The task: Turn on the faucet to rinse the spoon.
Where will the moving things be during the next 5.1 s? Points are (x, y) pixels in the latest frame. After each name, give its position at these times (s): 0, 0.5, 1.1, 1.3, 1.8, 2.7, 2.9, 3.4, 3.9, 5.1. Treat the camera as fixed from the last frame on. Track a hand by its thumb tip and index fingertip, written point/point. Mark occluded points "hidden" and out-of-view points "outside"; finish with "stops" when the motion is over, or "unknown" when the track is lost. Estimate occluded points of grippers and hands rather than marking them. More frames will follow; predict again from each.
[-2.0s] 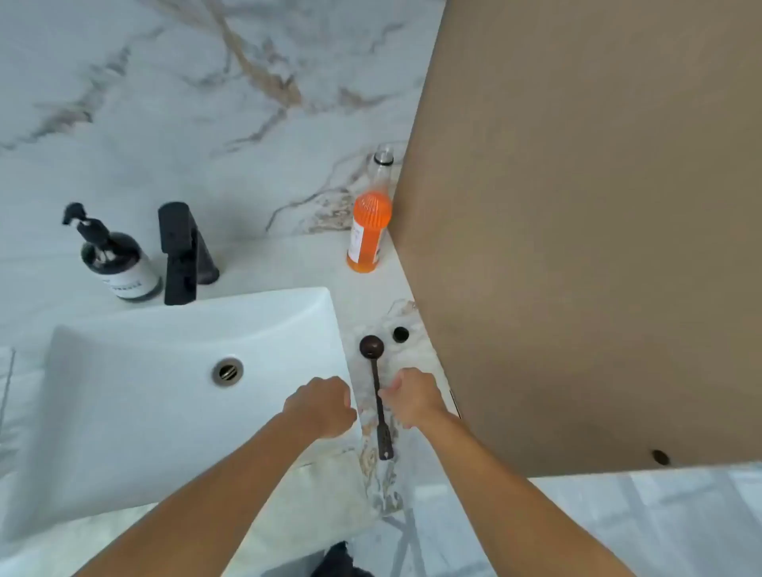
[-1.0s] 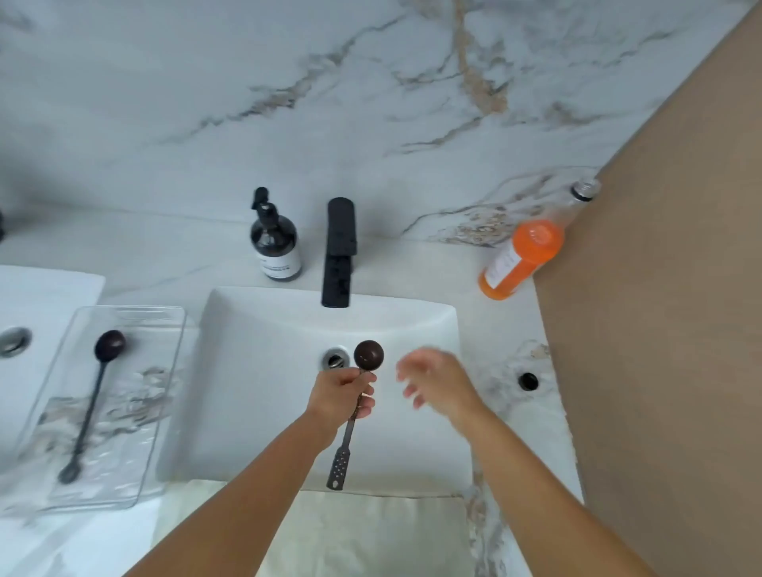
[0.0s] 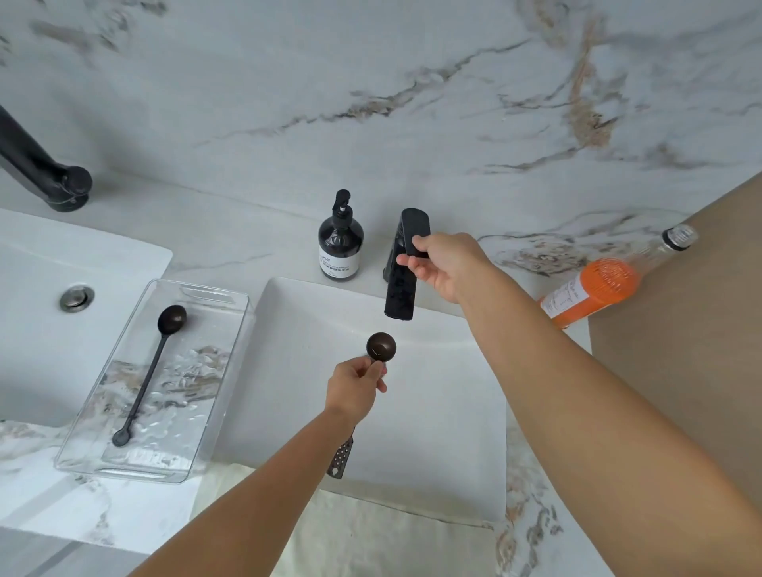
dark brown spoon with perforated handle: (358, 407) (364, 405) (366, 401) (366, 401) (367, 404) (363, 382) (368, 391) (380, 391) (385, 387) (401, 325)
left hand: (376, 365)/(385, 378) (380, 363)/(391, 374) (380, 359)/(392, 370) (380, 360)/(392, 371) (381, 361)/(393, 373) (379, 331)/(387, 352) (385, 345)/(385, 353) (396, 343)/(398, 348) (390, 340)/(402, 336) (388, 325)/(384, 343)
right hand: (417, 246)/(415, 250) (419, 241)/(412, 250) (419, 248)/(417, 247) (420, 242)/(418, 241) (411, 318)/(409, 332) (383, 323)/(389, 334) (383, 334)/(380, 332) (391, 327)/(383, 327) (389, 331)/(383, 327) (449, 319)/(457, 309)

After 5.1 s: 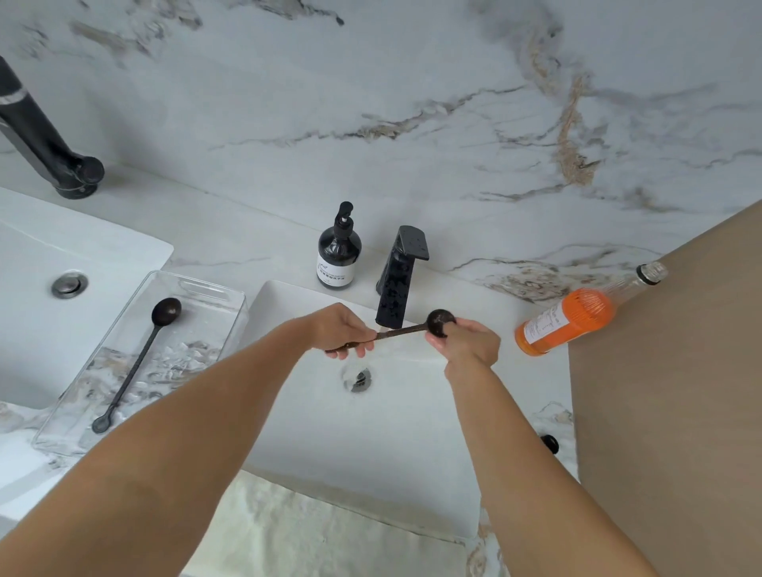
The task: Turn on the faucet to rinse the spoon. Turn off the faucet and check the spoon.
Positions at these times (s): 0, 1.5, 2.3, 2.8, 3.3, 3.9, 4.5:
dark brown spoon with perforated handle: (391, 334) (354, 408) (439, 299) (493, 265) (461, 301) (461, 258) (336, 306)
left hand: (377, 333)/(372, 350) (366, 383)/(374, 392) (454, 271)/(479, 291) (464, 323)/(478, 322) (437, 368)/(430, 366) (408, 374)/(411, 337) (324, 332)/(329, 332)
right hand: (436, 333)/(445, 323) (423, 310)/(403, 269) (504, 214)/(463, 194) (586, 177)/(568, 140) (460, 315)/(455, 304) (442, 277)/(444, 271) (334, 298)/(336, 292)

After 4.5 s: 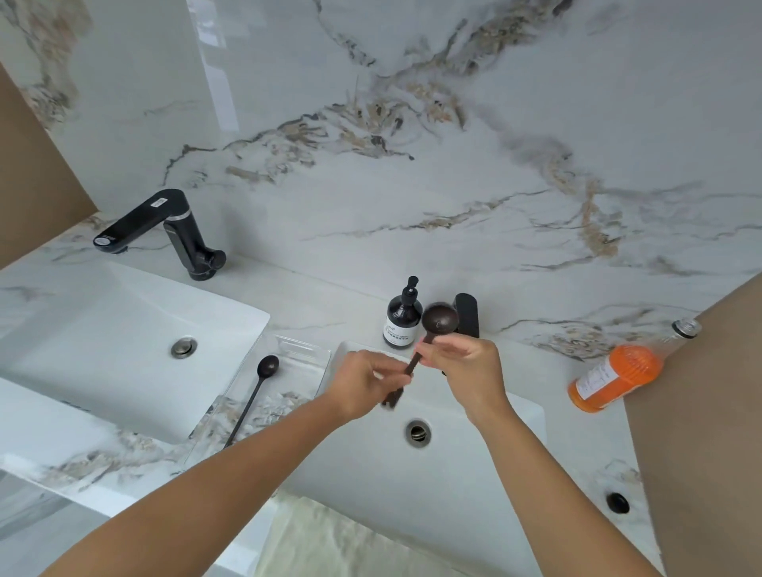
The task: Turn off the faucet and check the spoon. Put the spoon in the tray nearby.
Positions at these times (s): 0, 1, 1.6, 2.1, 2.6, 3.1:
dark brown spoon with perforated handle: (417, 356) (337, 395) (271, 403) (277, 409) (274, 415) (276, 416)
left hand: (405, 378)/(410, 378) (339, 402)/(333, 411) (264, 413)/(265, 420) (270, 419)/(266, 425) stops
right hand: (417, 349)/(419, 344) (338, 368)/(344, 371) (276, 381)/(285, 380) (292, 387)/(302, 384) stops

